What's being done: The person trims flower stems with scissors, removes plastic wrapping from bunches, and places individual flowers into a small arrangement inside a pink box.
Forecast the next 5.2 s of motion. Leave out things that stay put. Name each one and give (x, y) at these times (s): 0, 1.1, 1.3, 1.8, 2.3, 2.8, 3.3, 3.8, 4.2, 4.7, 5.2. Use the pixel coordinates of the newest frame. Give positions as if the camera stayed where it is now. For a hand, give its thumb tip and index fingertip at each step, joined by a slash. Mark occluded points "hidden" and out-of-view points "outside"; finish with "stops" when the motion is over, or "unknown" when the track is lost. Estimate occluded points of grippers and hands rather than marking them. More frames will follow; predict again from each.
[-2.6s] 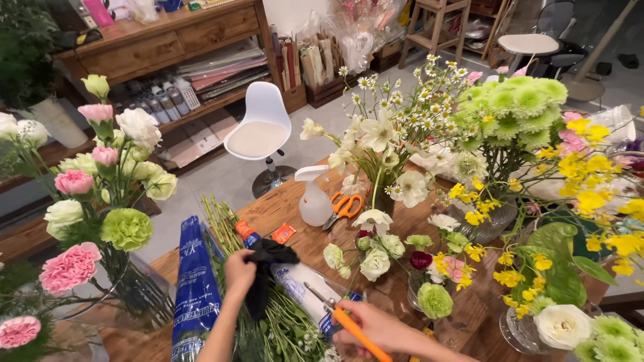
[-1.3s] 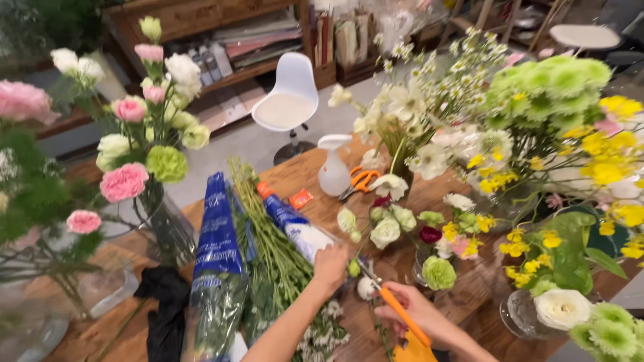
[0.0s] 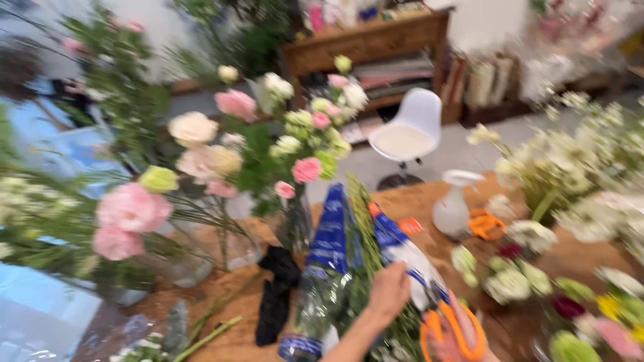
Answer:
orange-handled scissors: (448, 320) (433, 276) (438, 281) (450, 285) (473, 274) (444, 275) (440, 255) (429, 225) (447, 196) (500, 280) (510, 348)
flower bunch in blue plastic sleeve with white paper and orange tape: (404, 257) (407, 264) (412, 268) (413, 270) (417, 274) (421, 275) (431, 286) (430, 270) (429, 262) (406, 287) (418, 303)
pale green flower bud on a short stem: (478, 325) (478, 325) (478, 325) (478, 325) (478, 325) (478, 325) (451, 305) (426, 286) (421, 281) (387, 267) (425, 301)
left hand: (404, 278)/(403, 279) (387, 285)/(400, 288) (393, 287)/(400, 288) (426, 283)/(424, 286) (374, 271)/(379, 274) (433, 281)/(408, 270) (417, 279)/(418, 290) (414, 278)/(387, 260) (429, 231)/(399, 226) (402, 255)/(397, 254) (422, 270)/(393, 251)
right hand: (450, 294)/(423, 316) (427, 283)/(436, 276) (431, 285)/(441, 279) (435, 300)/(442, 282) (463, 275)/(466, 261) (437, 282)/(441, 269) (438, 258)/(442, 252) (424, 225)/(428, 220) (430, 201)/(439, 188) (469, 276)/(473, 283) (472, 357)/(491, 341)

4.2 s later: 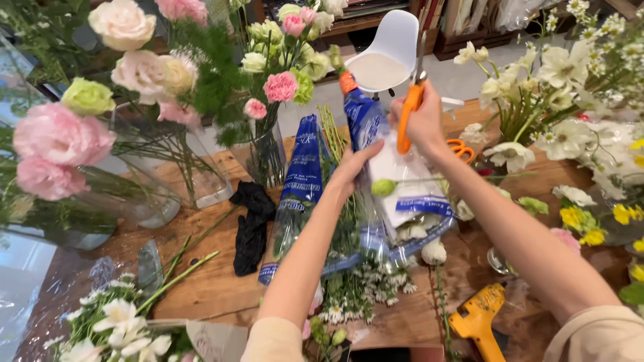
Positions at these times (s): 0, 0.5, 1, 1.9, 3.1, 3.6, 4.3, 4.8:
orange-handled scissors: (413, 101) (459, 177) (460, 237) (458, 269) (453, 197) (410, 250) outside outside
flower bunch in blue plastic sleeve with white paper and orange tape: (390, 171) (366, 201) (377, 217) (320, 220) (299, 254) (246, 329) outside outside
pale green flower bud on a short stem: (383, 187) (341, 190) (385, 228) (430, 243) hidden hidden outside outside
left hand: (392, 138)/(362, 138) (364, 165)/(360, 166) (384, 178)/(355, 164) (328, 204)/(307, 180) (305, 236)/(284, 212) (259, 314)/(250, 263) outside outside
right hand: (394, 107)/(404, 93) (430, 175)/(432, 183) (427, 248)/(444, 233) (443, 275)/(450, 261) (447, 182)/(459, 183) unknown

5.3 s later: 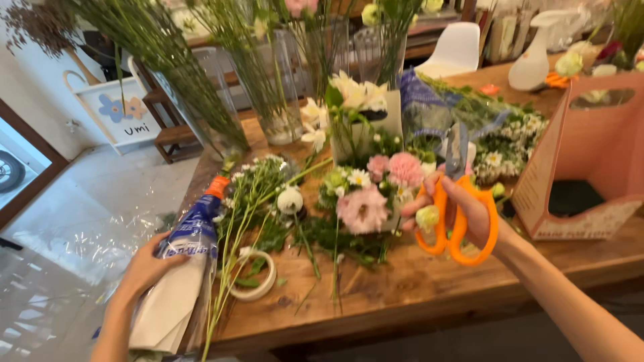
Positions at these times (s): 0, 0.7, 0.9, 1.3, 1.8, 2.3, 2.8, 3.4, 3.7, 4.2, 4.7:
orange-handled scissors: (457, 199) (478, 218) (473, 224) (474, 231) (446, 250) (483, 237) (456, 267) (457, 268) (457, 266) (457, 270) (458, 272)
flower bunch in blue plastic sleeve with white paper and orange tape: (183, 266) (177, 281) (179, 284) (183, 291) (185, 302) stops
pale green flower bud on a short stem: (428, 216) (444, 234) (443, 239) (445, 248) (418, 271) (402, 202) (395, 197) (374, 151) (382, 135) (371, 173) (380, 176)
left hand: (191, 261)/(176, 234) (187, 270)/(168, 252) (181, 268)/(170, 253) (184, 262)/(167, 247) (372, 279)/(375, 254) (391, 227)/(390, 225) (383, 220)/(386, 227) (377, 174)/(381, 174) (362, 148)/(362, 151) (357, 175)/(362, 180) (368, 181)/(365, 181)
right hand: (443, 178)/(430, 195) (461, 196)/(448, 210) (456, 203)/(446, 220) (454, 210)/(446, 226) (429, 229)/(418, 240) (468, 216)/(458, 216) (440, 250)/(437, 257) stops

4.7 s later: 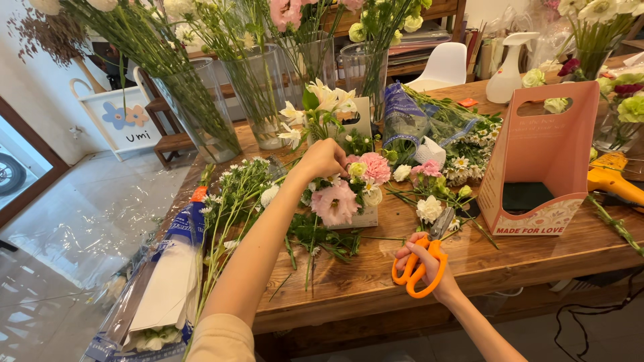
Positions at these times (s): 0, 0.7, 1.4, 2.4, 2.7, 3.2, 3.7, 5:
orange-handled scissors: (426, 258) (429, 253) (375, 253) (398, 274) (405, 274) (415, 275) (416, 273) (438, 240)
pale green flower bud on a short stem: (357, 170) (334, 137) (285, 235) (280, 236) (303, 239) (322, 237) (326, 236) (358, 156)
left hand: (347, 174)/(343, 174) (326, 137)/(330, 137) (324, 242)/(325, 237) (315, 233)/(314, 232) (331, 236)/(330, 234) (351, 240)/(353, 237) (354, 238)/(357, 235) (344, 172)/(343, 171)
right hand: (410, 243)/(410, 246) (413, 239)/(415, 242) (349, 264)/(364, 254) (381, 241)/(373, 286) (388, 241)/(387, 285) (401, 239)/(398, 280) (405, 233)/(398, 276) (441, 209)/(422, 240)

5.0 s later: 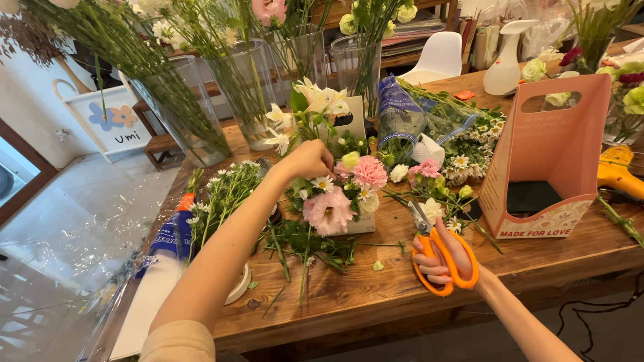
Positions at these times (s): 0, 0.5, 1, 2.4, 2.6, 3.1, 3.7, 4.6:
pale green flower bud on a short stem: (350, 160) (357, 175) (351, 176) (340, 177) (343, 174) (355, 185) (340, 182) (361, 171)

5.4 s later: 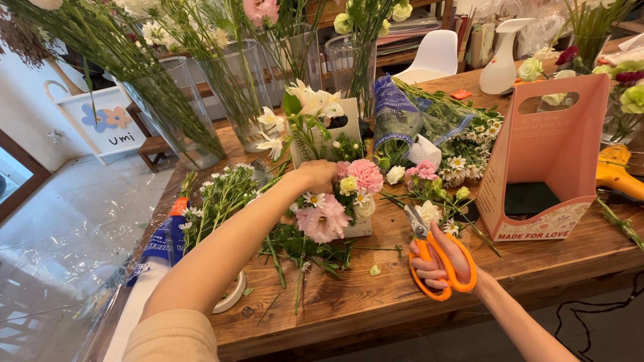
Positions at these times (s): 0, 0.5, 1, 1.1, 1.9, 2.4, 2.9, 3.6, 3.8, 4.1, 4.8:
orange-handled scissors: (435, 253) (434, 251) (435, 252) (434, 251) (435, 254) (399, 269) (218, 287) (198, 220) (198, 188) (213, 187) (215, 209)
flower bunch in blue plastic sleeve with white paper and orange tape: (149, 277) (149, 277) (149, 277) (149, 277) (149, 277) (149, 277) (156, 301) (155, 320) (180, 311) (195, 312) (166, 295)
left hand: (329, 191)/(331, 189) (329, 189)/(334, 189) (331, 162)/(342, 163) (341, 166)/(348, 167) (149, 233)/(150, 220) (108, 319)/(123, 304) (135, 288)/(140, 262) (144, 257)/(158, 244) (177, 226)/(181, 220) (194, 230)/(196, 223) (168, 225)/(170, 229)
right hand: (435, 220)/(417, 253) (435, 219)/(416, 251) (434, 219)/(416, 251) (434, 218)/(416, 250) (426, 224)/(414, 254) (382, 279)/(385, 269) (187, 302)/(208, 294) (182, 224)/(190, 221) (194, 191)/(202, 181) (211, 190)/(215, 180) (213, 217)/(213, 204)

